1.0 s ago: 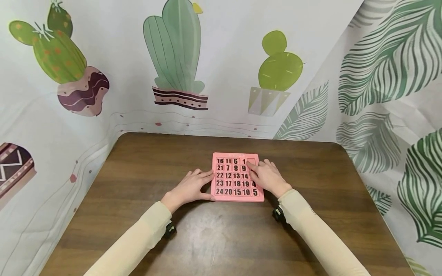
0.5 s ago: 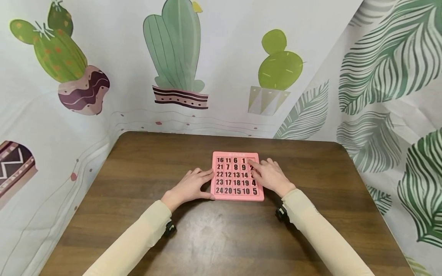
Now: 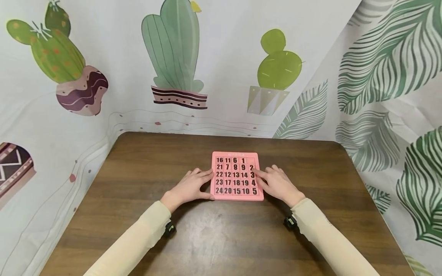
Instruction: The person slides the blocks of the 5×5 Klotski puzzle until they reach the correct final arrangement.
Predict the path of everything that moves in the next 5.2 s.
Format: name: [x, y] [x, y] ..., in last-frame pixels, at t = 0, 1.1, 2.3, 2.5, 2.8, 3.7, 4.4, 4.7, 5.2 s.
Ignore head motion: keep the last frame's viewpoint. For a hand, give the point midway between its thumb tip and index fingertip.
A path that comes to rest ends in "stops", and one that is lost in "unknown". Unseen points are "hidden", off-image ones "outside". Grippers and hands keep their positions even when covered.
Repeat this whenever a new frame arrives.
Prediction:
right hand: [256, 176] [255, 170] [258, 184] [258, 183] [258, 181] [257, 176] [258, 189] [259, 187] [258, 181]

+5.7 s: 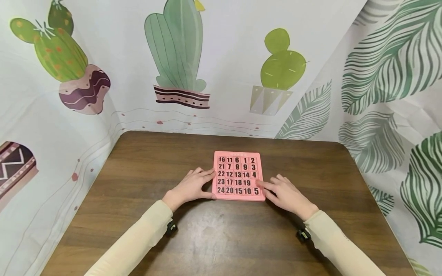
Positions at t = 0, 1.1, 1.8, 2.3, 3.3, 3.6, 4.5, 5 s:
pink tile number 5: [256, 192] [255, 182] stops
pink tile number 10: [247, 191] [247, 191] [248, 192] [256, 192] [256, 191] [256, 191] hidden hidden
pink tile number 15: [238, 191] [238, 191] [238, 191] [238, 191] [244, 191] stops
right hand: [260, 188] [261, 189] [254, 197] [261, 198] [251, 198] [255, 198] [233, 199] [238, 199]

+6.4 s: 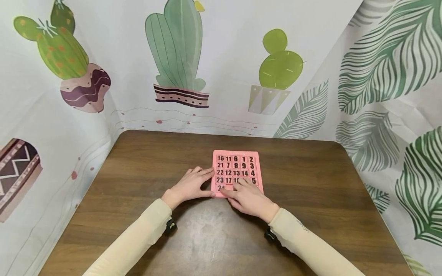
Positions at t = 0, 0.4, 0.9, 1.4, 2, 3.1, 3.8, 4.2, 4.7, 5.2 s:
right hand: [225, 196] [232, 196] [227, 190] [224, 187] [224, 195] [222, 182] [222, 188] [224, 175] [225, 172] [226, 178]

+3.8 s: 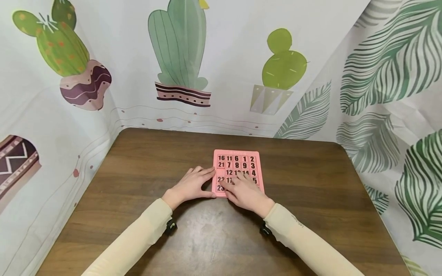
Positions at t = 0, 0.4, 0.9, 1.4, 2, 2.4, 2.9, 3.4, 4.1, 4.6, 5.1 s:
right hand: [223, 187] [225, 174] [226, 171] [226, 177] [226, 171] [225, 165] [225, 168] [226, 171] [230, 164] [223, 164] [232, 163]

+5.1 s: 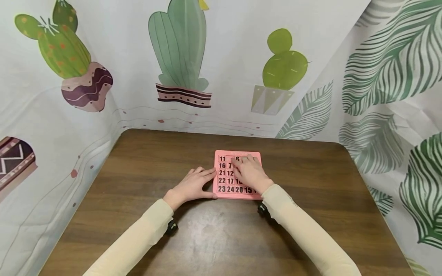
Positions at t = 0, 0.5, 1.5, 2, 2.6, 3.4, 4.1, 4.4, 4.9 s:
right hand: [233, 164] [239, 165] [244, 165] [241, 165] [241, 165] [251, 166] [244, 165] [252, 166] [257, 171]

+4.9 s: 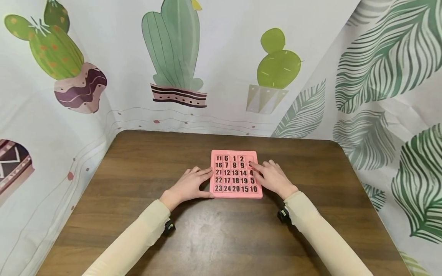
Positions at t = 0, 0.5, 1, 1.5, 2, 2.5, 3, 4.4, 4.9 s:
pink tile number 10: [253, 189] [253, 189] [253, 189] [253, 189] [253, 189] [253, 189] [253, 189] [253, 186] [252, 181]
right hand: [253, 169] [252, 164] [255, 175] [255, 175] [254, 173] [256, 185] [256, 182] [258, 192] [257, 186]

